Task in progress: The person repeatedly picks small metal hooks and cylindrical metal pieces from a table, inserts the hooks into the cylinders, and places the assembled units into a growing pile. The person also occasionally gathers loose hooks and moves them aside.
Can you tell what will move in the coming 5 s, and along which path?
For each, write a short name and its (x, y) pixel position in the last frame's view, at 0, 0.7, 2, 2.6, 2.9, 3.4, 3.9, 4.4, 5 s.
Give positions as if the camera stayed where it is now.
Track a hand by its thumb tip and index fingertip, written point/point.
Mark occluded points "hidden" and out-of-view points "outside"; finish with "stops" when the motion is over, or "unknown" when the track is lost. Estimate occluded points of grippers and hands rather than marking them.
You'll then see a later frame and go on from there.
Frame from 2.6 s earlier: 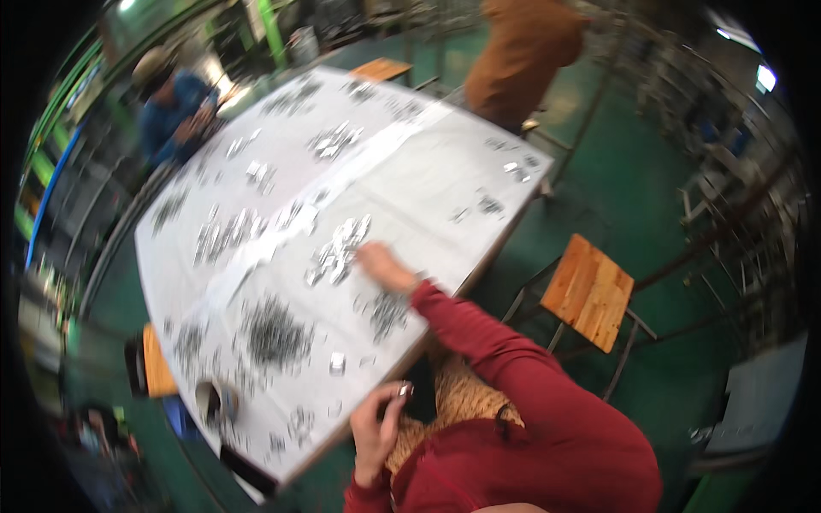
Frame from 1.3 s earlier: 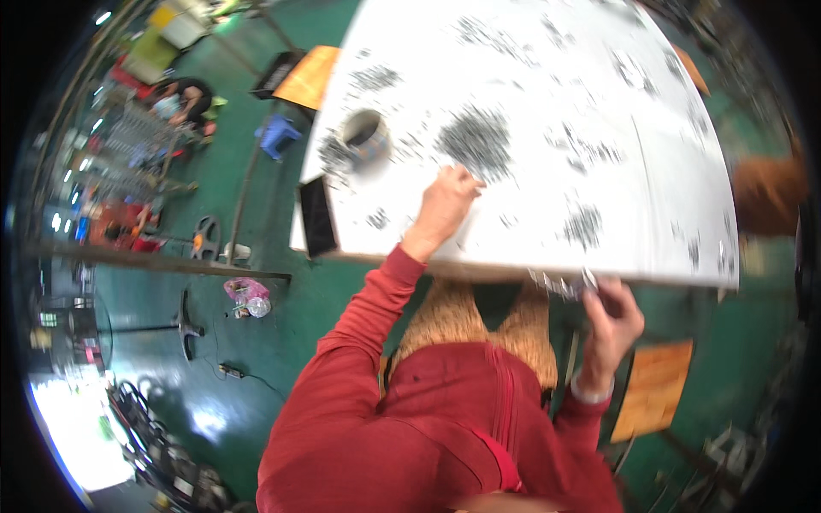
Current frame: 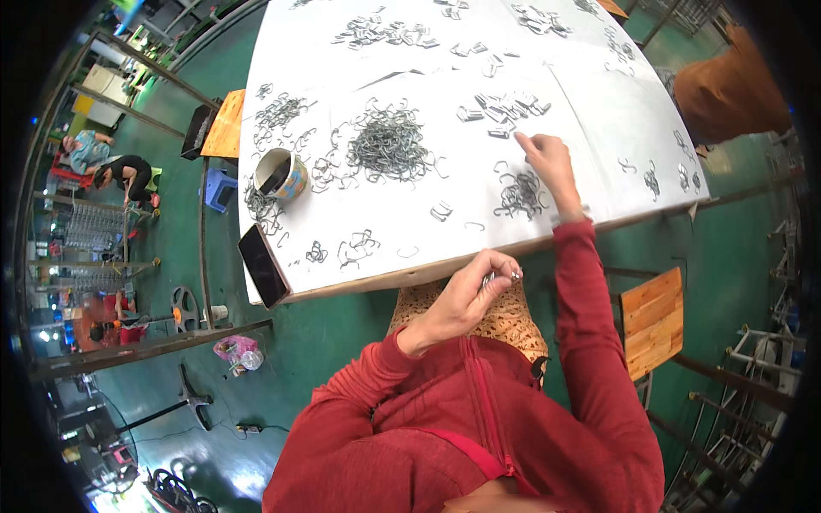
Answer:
chain of linked metal buckles and hooks: (503, 276) (510, 256) (498, 277) (503, 279) (492, 289) (522, 259) (519, 272) (520, 276) (505, 292)
left hand: (507, 279)/(510, 275) (503, 272)/(506, 263) (473, 237)/(473, 232) (500, 286)/(505, 276) (495, 291)/(498, 281) (519, 274)/(510, 256) (414, 191)/(412, 187) (415, 179)/(416, 174) (503, 222)/(501, 214)
right hand: (517, 141)/(527, 150) (525, 253)/(521, 220) (518, 269)/(519, 251) (546, 155)/(534, 154) (500, 117)/(507, 112) (538, 259)/(539, 234) (544, 273)/(549, 251) (543, 276)/(543, 256) (526, 290)/(526, 274)

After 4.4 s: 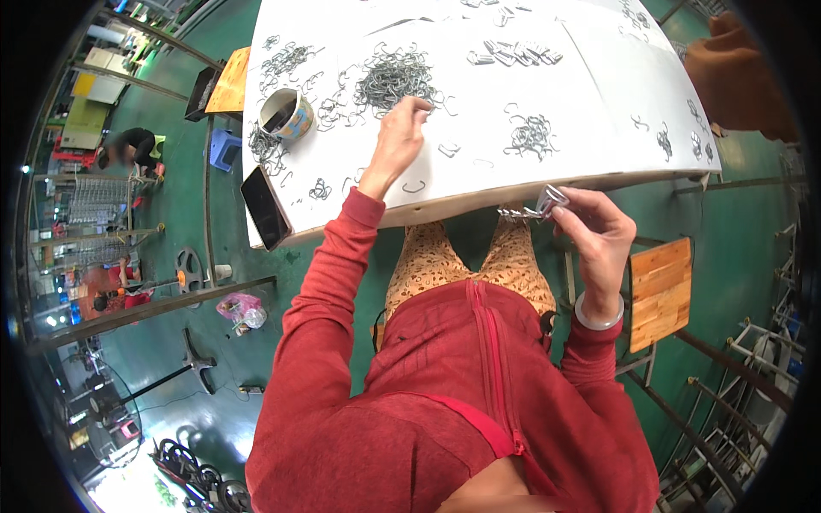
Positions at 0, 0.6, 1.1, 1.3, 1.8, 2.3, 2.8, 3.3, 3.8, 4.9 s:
chain of linked metal buckles and hooks: (535, 208) (519, 226) (529, 220) (531, 212) (526, 231) (535, 222) hidden hidden hidden hidden
large bunch of silver buckles: outside outside outside outside outside outside outside outside (499, 14) (537, 25)
left hand: (425, 114)/(426, 110) (516, 158)/(514, 151) (429, 107)/(424, 106) (438, 111)/(433, 104) (465, 128)/(469, 126) (525, 236)/(524, 224) (513, 253)/(514, 244) (485, 205)/(486, 202) (485, 237)/(484, 236) (476, 196)/(476, 195)
right hand: (559, 209)/(559, 189) (540, 225)/(540, 208) (549, 225)/(548, 207) (547, 220)/(546, 201) (548, 229)/(547, 212) (541, 232)/(542, 214) (532, 73)/(539, 30) (345, 3)/outside (470, 20)/(465, 3) (474, 34)/(482, 9)

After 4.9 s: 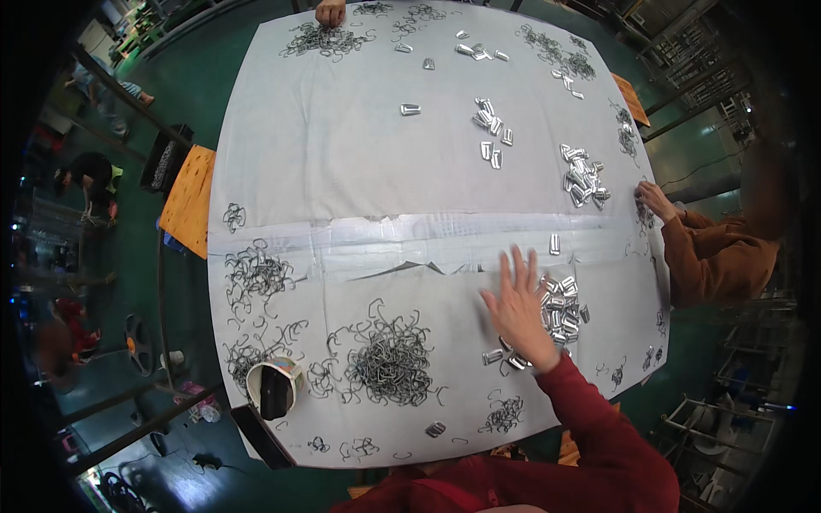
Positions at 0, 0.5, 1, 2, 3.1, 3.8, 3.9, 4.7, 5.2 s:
small bunch of silver buckles: (491, 128) (491, 128) (491, 128) (541, 156) hidden hidden hidden hidden hidden
few buckles with hooks attached: (648, 358) (648, 358) (648, 358) (648, 358) (648, 358) hidden hidden (637, 359) (487, 244)
left hand: (444, 414)/(443, 410) (428, 368)/(427, 363) (423, 351)/(422, 346) (434, 398)/(435, 391) (441, 430)/(442, 423) (439, 448)/(443, 439) (429, 442)/(433, 434) (446, 437)/(450, 425) (418, 447)/(426, 433)
right hand: (487, 291)/(506, 253) (373, 76)/(375, 56) (426, 98)/(444, 85) (513, 145)/(523, 130) (523, 371)/(515, 345) (647, 342)/(659, 337) (640, 348)/(651, 345) (633, 353)/(637, 341) (562, 244)/(562, 228)

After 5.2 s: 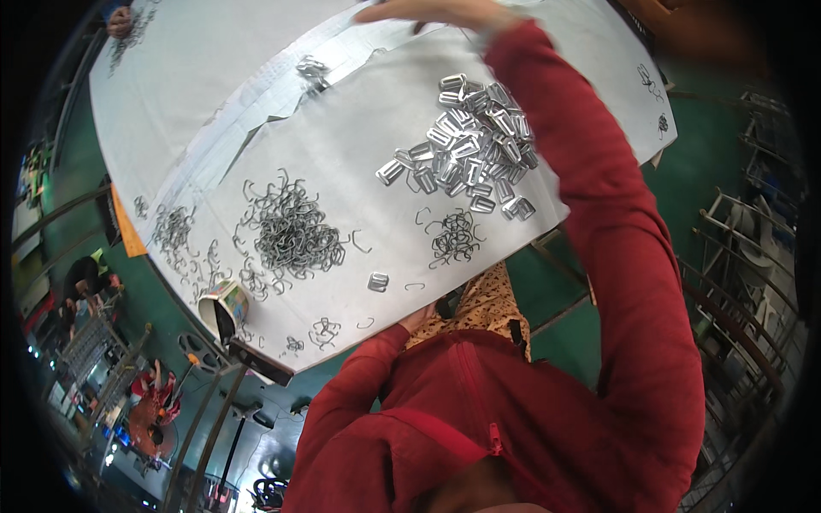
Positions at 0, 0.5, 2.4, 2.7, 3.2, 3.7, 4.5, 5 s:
chain of linked metal buckles and hooks: hidden hidden (483, 328) (462, 333) (469, 337) (478, 357) (476, 341) (476, 361)
left hand: (426, 302)/(427, 284) (449, 307)/(449, 300) (473, 338)/(473, 335) (441, 327)/(430, 318) (328, 253)/(324, 249) (312, 259)/(304, 252) (363, 288)/(367, 274) (483, 355)/(484, 347)
right hand: (365, 15)/(377, 1) (501, 119)/(497, 113) (492, 331)/(499, 317) (485, 331)/(494, 322) (488, 336)/(494, 329) (502, 351)/(505, 344) (502, 339)/(504, 324) (494, 352)/(494, 343)

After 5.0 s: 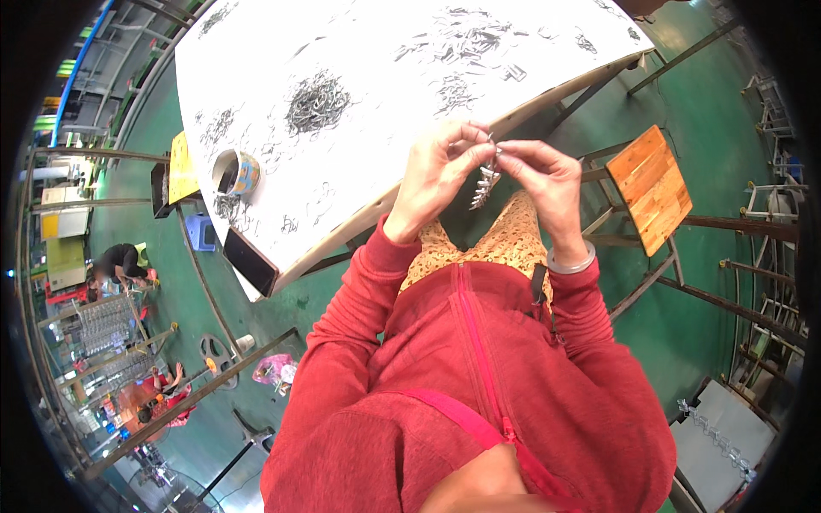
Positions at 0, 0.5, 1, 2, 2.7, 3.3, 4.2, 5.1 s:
chain of linked metal buckles and hooks: (486, 180) (492, 162) (480, 143) (474, 175) (493, 199) (480, 187) (498, 154) (484, 161)
left hand: (488, 152)/(489, 148) (487, 172)/(494, 161) (478, 156)/(476, 147) (369, 127)/(364, 125) (382, 112)/(373, 111) (376, 110)/(370, 110) (496, 142)/(496, 136) (483, 171)/(482, 160)
right hand: (505, 160)/(501, 145) (518, 79)/(517, 64) (506, 113)/(496, 95) (499, 163)/(490, 143) (525, 180)/(523, 164) (511, 175)/(510, 161) (521, 136)/(519, 123) (508, 83)/(507, 66)

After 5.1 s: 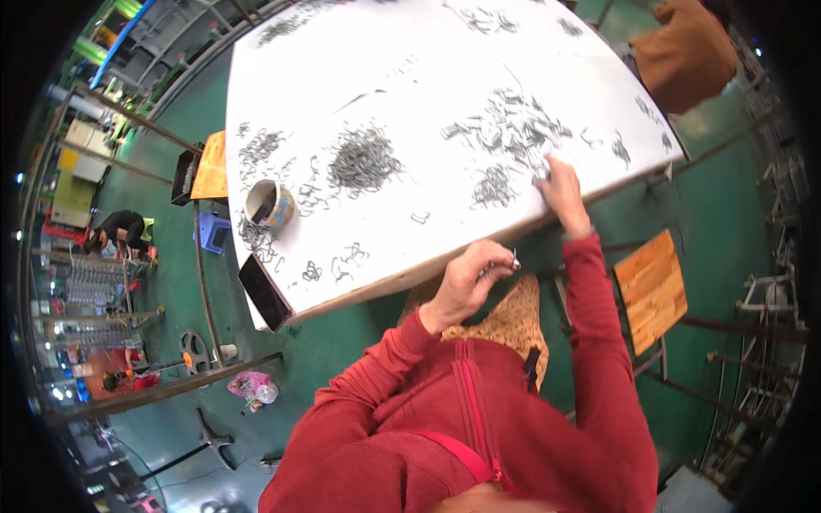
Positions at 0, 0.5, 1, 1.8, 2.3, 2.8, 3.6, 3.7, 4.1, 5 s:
chain of linked metal buckles and hooks: (509, 263) (521, 247) (523, 251) (504, 256) (510, 280) (538, 267) (525, 264) (524, 260) (513, 253) (516, 264)
left hand: (506, 272)/(508, 263) (508, 264)/(513, 255) (511, 272)/(514, 262) (410, 186)/(406, 184) (390, 156)/(393, 152) (446, 163)/(448, 161) (531, 247)/(535, 238) (527, 247)/(530, 241) (514, 255)/(519, 251) (462, 226)/(461, 209)
right hand: (542, 179)/(545, 161) (535, 248)/(536, 225) (537, 251)/(540, 231) (534, 250)/(535, 232) (545, 261)/(545, 243) (562, 250)/(563, 232) (544, 254)/(543, 239) (552, 240)/(549, 223) (524, 164)/(520, 155) (544, 256)/(550, 238)

